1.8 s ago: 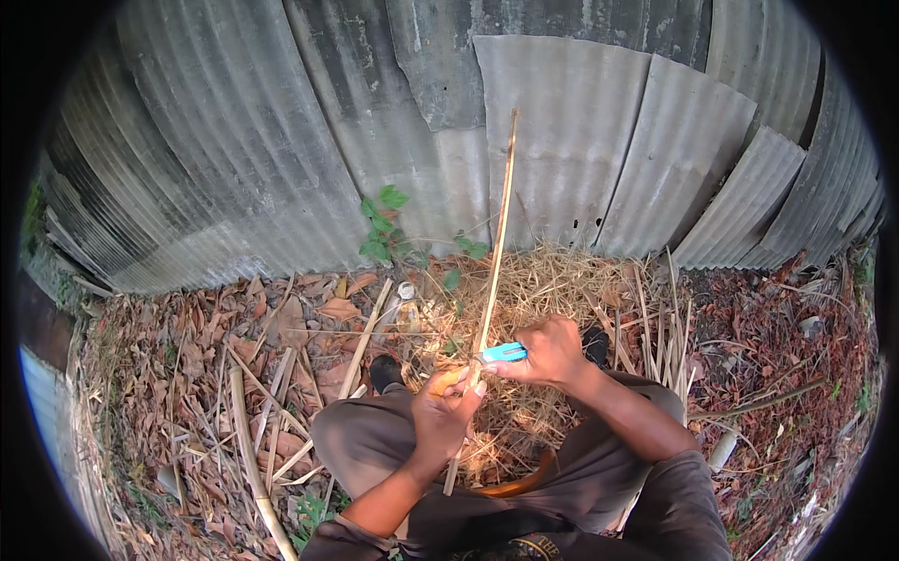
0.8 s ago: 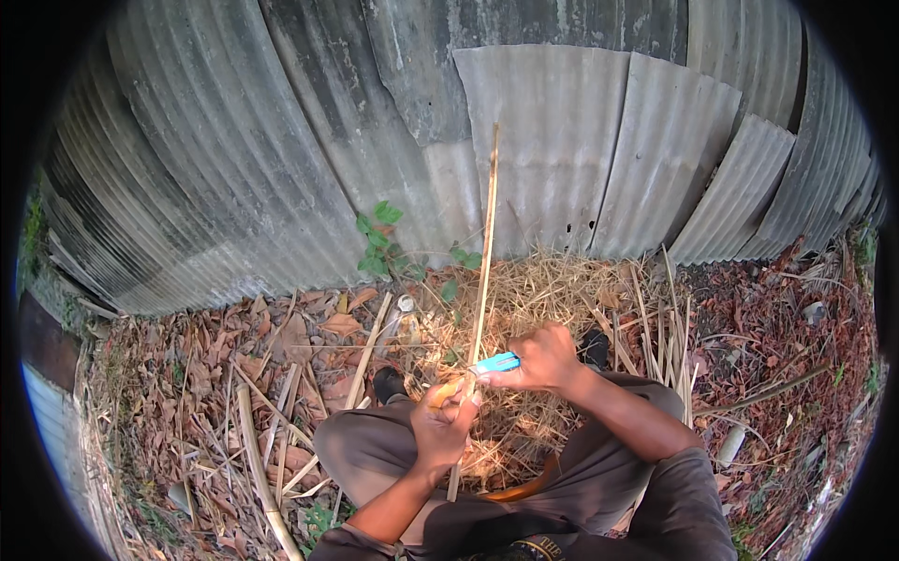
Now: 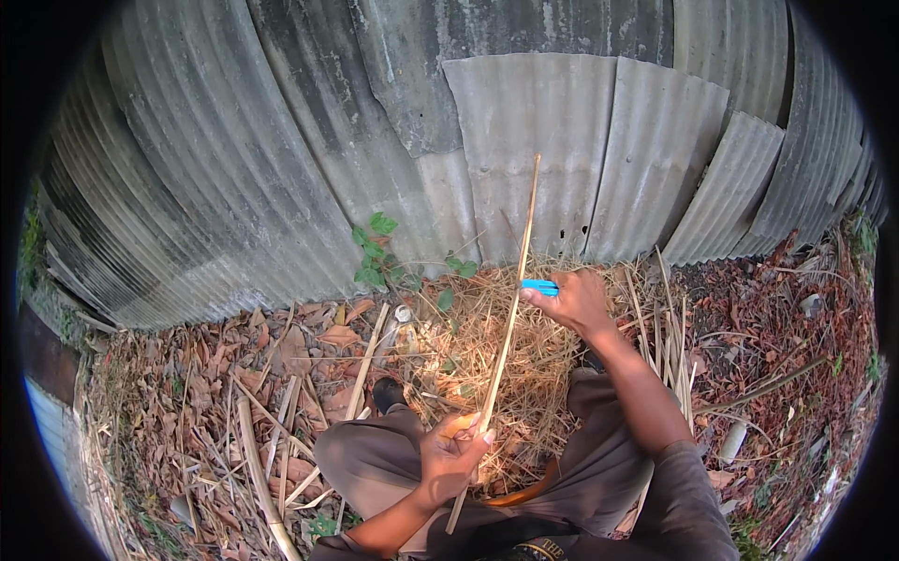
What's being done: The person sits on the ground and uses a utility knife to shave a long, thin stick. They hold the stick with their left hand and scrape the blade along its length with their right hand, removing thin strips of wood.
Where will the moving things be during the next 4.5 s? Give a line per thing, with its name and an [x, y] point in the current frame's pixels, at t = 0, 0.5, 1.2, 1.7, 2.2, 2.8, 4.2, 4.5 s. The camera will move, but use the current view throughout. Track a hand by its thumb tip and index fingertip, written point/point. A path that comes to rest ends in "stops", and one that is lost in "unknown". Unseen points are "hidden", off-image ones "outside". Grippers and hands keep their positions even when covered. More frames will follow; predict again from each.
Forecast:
long thin bamboo stick: [508, 337] [467, 340] [529, 359] [485, 358] [499, 365] [516, 378] [490, 332] [506, 346]
blue utility knife: [539, 288] [488, 383] [569, 266] [504, 370] [524, 346] [566, 278] [512, 370] [530, 319]
left hand: [489, 437]/[482, 419] [465, 439]/[456, 425] [496, 490]/[486, 470] [473, 459]/[468, 439] [472, 484]/[462, 466] [454, 532]/[448, 520] [489, 427]/[476, 411] [493, 440]/[482, 423]
right hand: [524, 292]/[561, 295] [476, 406]/[519, 382] [551, 268]/[582, 286] [489, 394]/[525, 369] [508, 358]/[541, 343] [546, 283]/[576, 294] [499, 402]/[534, 363] [506, 349]/[545, 335]

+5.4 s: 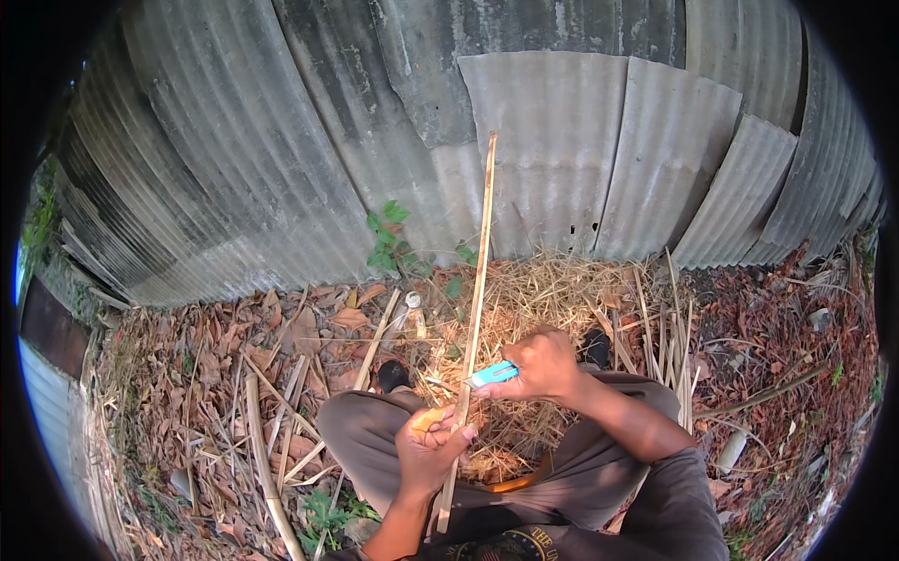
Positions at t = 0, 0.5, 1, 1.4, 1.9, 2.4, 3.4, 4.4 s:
long thin bamboo stick: [475, 328] [479, 313] [477, 320] [499, 344] [505, 356] [522, 378] [541, 317] [503, 289]
blue utility knife: [494, 373] [496, 376] [502, 344] [531, 297] [554, 278] [590, 247] [584, 327] [526, 243]
left hand: [467, 430]/[454, 411] [476, 415]/[463, 395] [479, 417]/[468, 398] [483, 455]/[470, 434] [462, 499]/[453, 477] [449, 539]/[441, 521] [508, 430]/[497, 410] [480, 354]/[497, 359]
right hand: [482, 394]/[526, 368] [485, 399]/[530, 366] [490, 366]/[531, 346] [513, 309]/[549, 304] [534, 289]/[570, 280] [575, 245]/[604, 261] [559, 334]/[559, 340] [500, 248]/[500, 265]

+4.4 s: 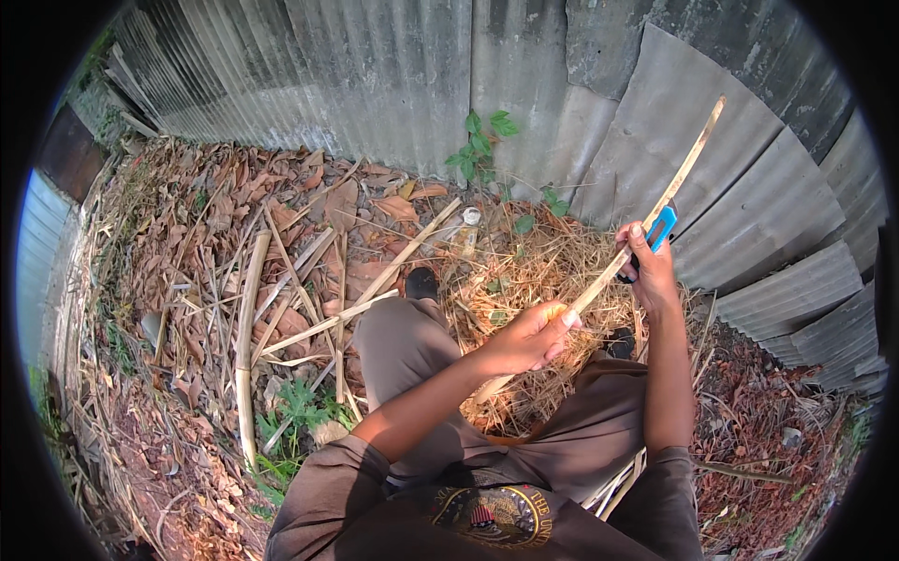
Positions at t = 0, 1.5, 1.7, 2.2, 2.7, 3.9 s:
long thin bamboo stick: [618, 262] [571, 274] [570, 264] [601, 318] [537, 332] [599, 278]
blue utility knife: [657, 231] [590, 280] [569, 303] [676, 253] hidden [627, 267]
left hand: [571, 315]/[577, 326] [533, 319]/[534, 314] [527, 320]/[529, 312] [523, 390]/[525, 382] [416, 443]/[421, 433] [543, 342]/[544, 329]
right hand: [634, 223]/[620, 236] [570, 286]/[600, 296] [550, 310]/[586, 308] [667, 236]/[670, 269] [694, 246]/[689, 284] [605, 269]/[626, 288]

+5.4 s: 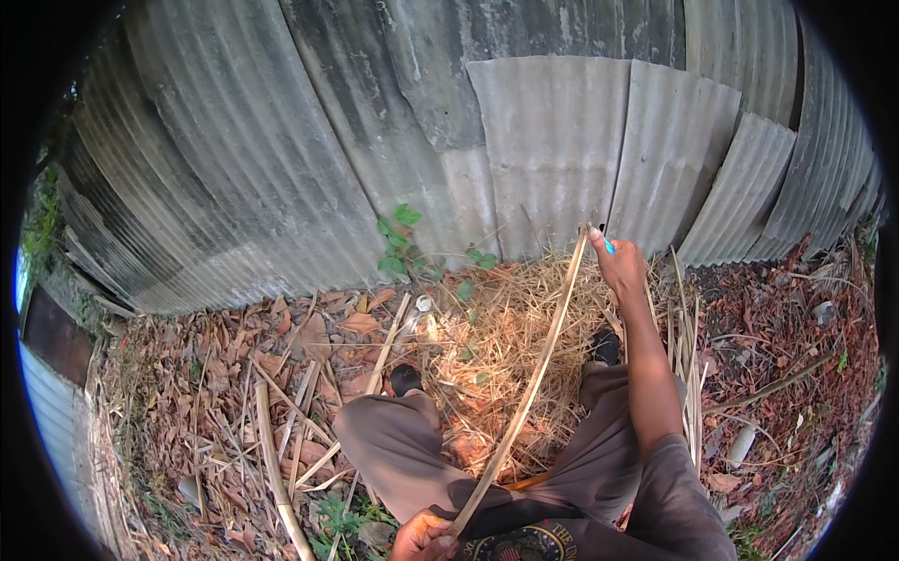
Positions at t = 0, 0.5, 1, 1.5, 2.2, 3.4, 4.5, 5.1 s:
long thin bamboo stick: [534, 381] [461, 306] [496, 273] [503, 285] [526, 325] [481, 296] [523, 326] [480, 306]
blue utility knife: [607, 244] [519, 285] [519, 310] [526, 307] [560, 262] [500, 342] [553, 266] [496, 365]
left hand: [443, 527]/[441, 522] [452, 386]/[443, 376] [490, 347]/[481, 340] [497, 369]/[485, 359] [487, 471]/[484, 463] [481, 381]/[474, 373] [497, 427]/[493, 418] [476, 409]/[470, 403]
right hand: [588, 231]/[607, 264] [503, 295]/[541, 295] [504, 323]/[542, 306] [509, 330]/[551, 306] [546, 262]/[582, 268] [490, 360]/[528, 336] [526, 286]/[563, 283] [483, 386]/[527, 359]

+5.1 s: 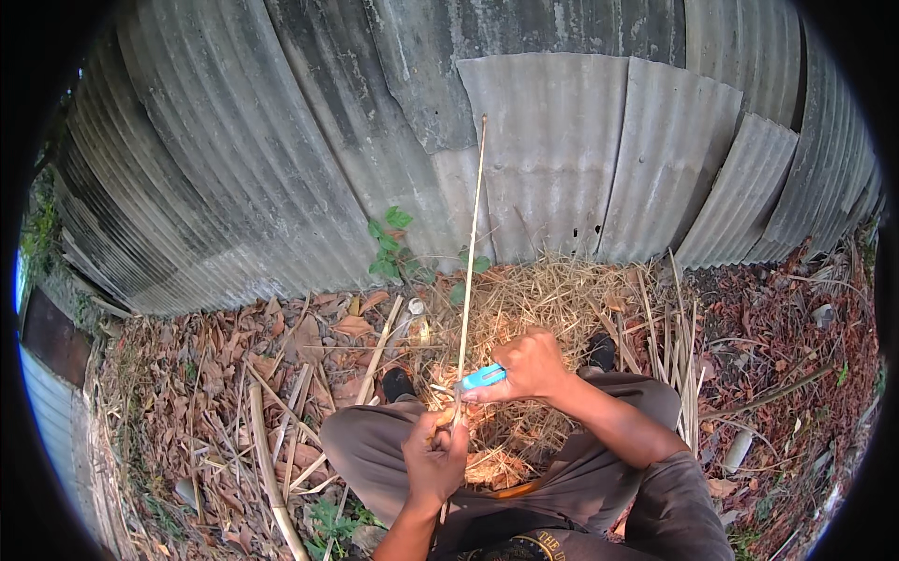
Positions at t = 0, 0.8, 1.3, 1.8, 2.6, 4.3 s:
long thin bamboo stick: [466, 317] [523, 356] [513, 367] [512, 375] [481, 301] [520, 369]
blue utility knife: [483, 377] [563, 267] [562, 265] [542, 297] [500, 356] [590, 246]
left hand: [462, 423]/[457, 416] [488, 489]/[481, 479] [452, 523]/[454, 524] [446, 519]/[439, 509] [482, 390]/[474, 386] [446, 522]/[452, 526]
right hand: [470, 399]/[516, 371] [543, 272]/[579, 281] [549, 263]/[584, 265] [588, 262]/[617, 277] [489, 380]/[531, 350] [579, 242]/[608, 256]

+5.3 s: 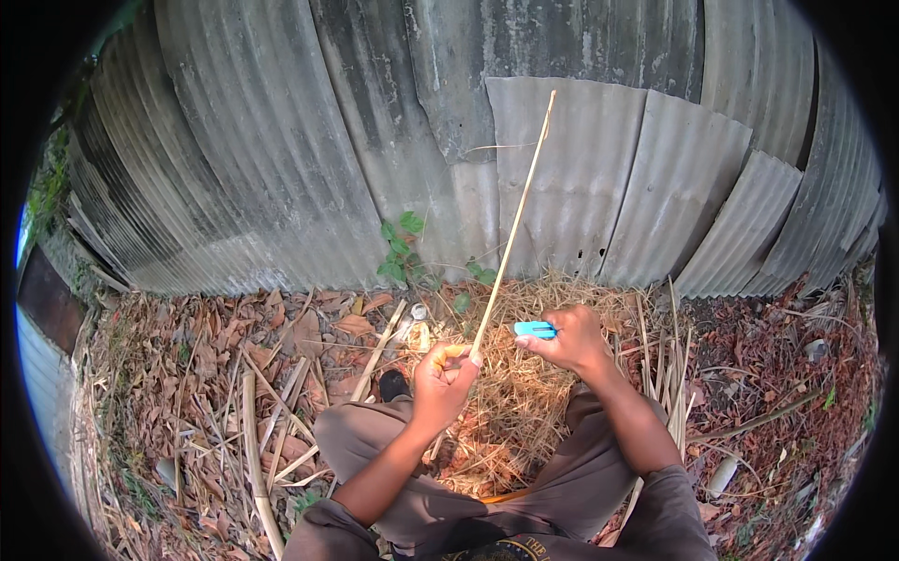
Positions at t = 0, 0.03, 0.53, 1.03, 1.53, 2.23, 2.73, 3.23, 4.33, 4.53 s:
long thin bamboo stick: [499, 280] [506, 278] [515, 304] [516, 318] [512, 356] [512, 399] [484, 338] [508, 329] [512, 353] [514, 370]
blue utility knife: [535, 330] [533, 331] [526, 337] [544, 311] [552, 307] [537, 335] [525, 357] [524, 366] [536, 335] [554, 314]
left hand: [475, 365]/[472, 356] [480, 362]/[477, 352] [490, 382]/[488, 378] [489, 396]/[483, 391] [471, 469]/[464, 461] [423, 508]/[424, 509] [462, 404]/[473, 398] [478, 389]/[498, 383] [472, 428]/[490, 429] [462, 455]/[478, 458]
right hand: [516, 342]/[550, 337] [514, 345]/[549, 338] [509, 350]/[545, 340] [523, 321]/[559, 319] [531, 315]/[565, 317] [603, 267]/[621, 301] [513, 373]/[542, 359] [508, 383]/[540, 363] [519, 343]/[554, 343] [535, 324]/[567, 323]

